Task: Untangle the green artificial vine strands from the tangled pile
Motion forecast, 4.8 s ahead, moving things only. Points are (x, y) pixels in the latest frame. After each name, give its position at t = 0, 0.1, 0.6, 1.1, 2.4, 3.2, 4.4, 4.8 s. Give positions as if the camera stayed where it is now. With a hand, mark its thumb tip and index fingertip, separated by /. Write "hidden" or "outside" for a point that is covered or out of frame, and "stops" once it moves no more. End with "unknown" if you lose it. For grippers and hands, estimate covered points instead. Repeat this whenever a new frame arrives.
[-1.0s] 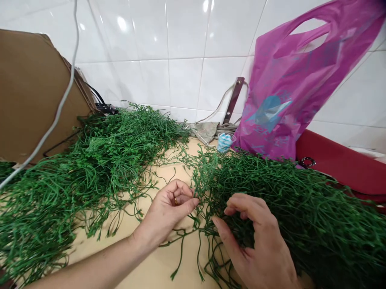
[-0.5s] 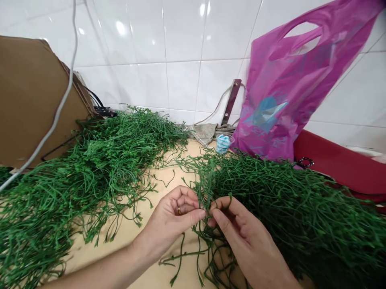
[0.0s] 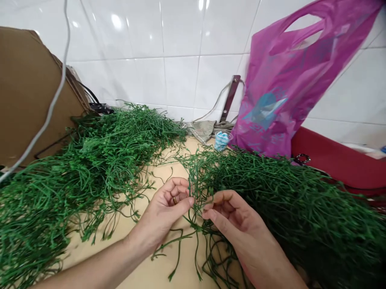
green artificial vine sprig: (195, 201) (197, 202) (199, 204) (195, 203) (197, 205) (197, 204) (199, 205) (195, 209)
left hand: (195, 197)/(188, 189) (196, 199)/(190, 191) (200, 201)/(194, 194) (198, 196)/(187, 190) (200, 198)/(190, 191) (200, 203)/(192, 202) (204, 196)/(201, 194) (202, 201)/(198, 206)
right hand: (205, 209)/(209, 206) (202, 210)/(207, 198) (199, 220)/(203, 218) (206, 208)/(201, 223) (212, 206)/(216, 213) (213, 212)/(201, 196) (214, 215)/(202, 218) (197, 236)/(195, 248)

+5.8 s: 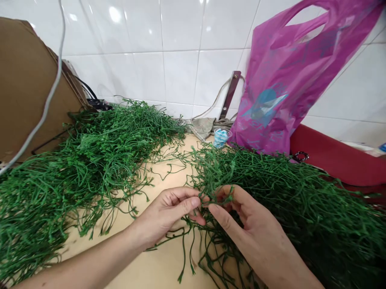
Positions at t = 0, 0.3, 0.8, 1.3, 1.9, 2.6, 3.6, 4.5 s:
green artificial vine sprig: (205, 199) (202, 197) (193, 194) (201, 204) (203, 212) (207, 219) (208, 222) (191, 205)
left hand: (201, 199)/(204, 203) (198, 191)/(198, 197) (196, 190)/(188, 192) (208, 209)/(195, 206) (211, 220)/(198, 217) (215, 229)/(203, 233) (204, 235)/(202, 246) (194, 189)/(198, 191)
right hand: (210, 202)/(208, 203) (213, 197)/(211, 204) (227, 198)/(224, 180) (210, 215)/(202, 204) (212, 216)/(205, 225) (242, 202)/(235, 216) unknown

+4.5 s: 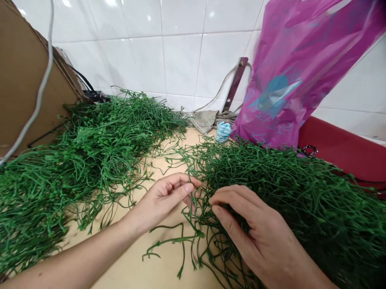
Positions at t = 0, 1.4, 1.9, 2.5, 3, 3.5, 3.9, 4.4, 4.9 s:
green artificial vine sprig: (193, 201) (207, 202) (202, 199) (197, 204) (197, 202) (201, 197) (203, 197) (205, 198) (206, 203)
left hand: (196, 184)/(200, 186) (206, 205)/(199, 223) (200, 192)/(198, 197) (197, 191)/(197, 198) (198, 190)/(199, 186) (203, 197)/(195, 192) (204, 200)/(196, 191) (205, 198)/(199, 199) (210, 206)/(193, 207)
right hand: (217, 206)/(211, 211) (215, 200)/(214, 208) (208, 206)/(202, 217) (209, 206)/(201, 205) (214, 205)/(210, 212) (214, 206)/(209, 198) (211, 205)/(210, 202) (211, 203)/(206, 206) (208, 204)/(218, 208)

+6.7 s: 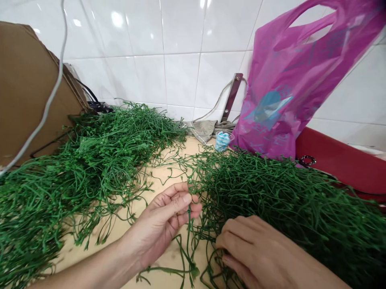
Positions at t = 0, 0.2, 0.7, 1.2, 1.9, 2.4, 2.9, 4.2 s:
green artificial vine sprig: (191, 215) (191, 212) (197, 214) (202, 212) (199, 212) (203, 216) (203, 217) (202, 212)
left hand: (193, 195)/(187, 188) (195, 197)/(191, 194) (199, 204)/(197, 204) (204, 210)/(202, 206) (202, 206)/(198, 202) (205, 209)/(204, 215) (204, 207)/(202, 214) (205, 203)/(202, 207)
right hand: (223, 245)/(225, 265) (237, 217)/(224, 219) (222, 214)/(219, 210) (219, 211)/(210, 209) (216, 233)/(201, 216) (216, 239)/(203, 227) unknown

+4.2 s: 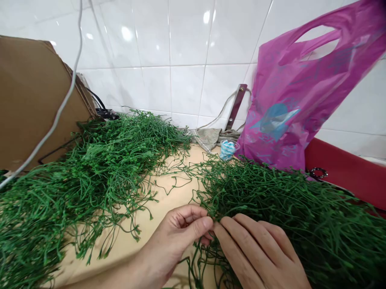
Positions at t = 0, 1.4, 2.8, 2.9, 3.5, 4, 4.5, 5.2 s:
green artificial vine sprig: (210, 228) (205, 225) (212, 231) (212, 232) (210, 252) (198, 239) (209, 237) (173, 233)
left hand: (214, 218)/(210, 222) (210, 215)/(199, 215) (215, 241)/(209, 222) (215, 239)/(209, 223) (215, 255)/(204, 259) (212, 224)/(207, 228) (213, 232)/(208, 236) (194, 196)/(190, 200)
right hand: (231, 249)/(211, 231) (223, 234)/(215, 218) (218, 227)/(223, 245) (218, 227)/(223, 244) unknown

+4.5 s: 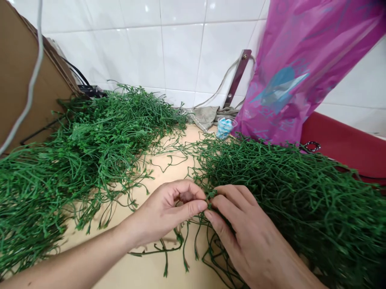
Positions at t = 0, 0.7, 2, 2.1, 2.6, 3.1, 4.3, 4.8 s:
green artificial vine sprig: (204, 206) (168, 204) (170, 219) (169, 214) (200, 221) (160, 202) (155, 231) hidden
left hand: (207, 201)/(203, 205) (189, 170)/(185, 174) (198, 202)/(193, 207) (199, 193)/(196, 196) (208, 217)/(203, 220) (155, 176)/(136, 199) (126, 129)/(129, 147) unknown
right hand: (211, 208)/(207, 216) (224, 234)/(231, 229) (245, 216)/(230, 221) (237, 202)/(222, 188) (215, 227)/(204, 230) unknown

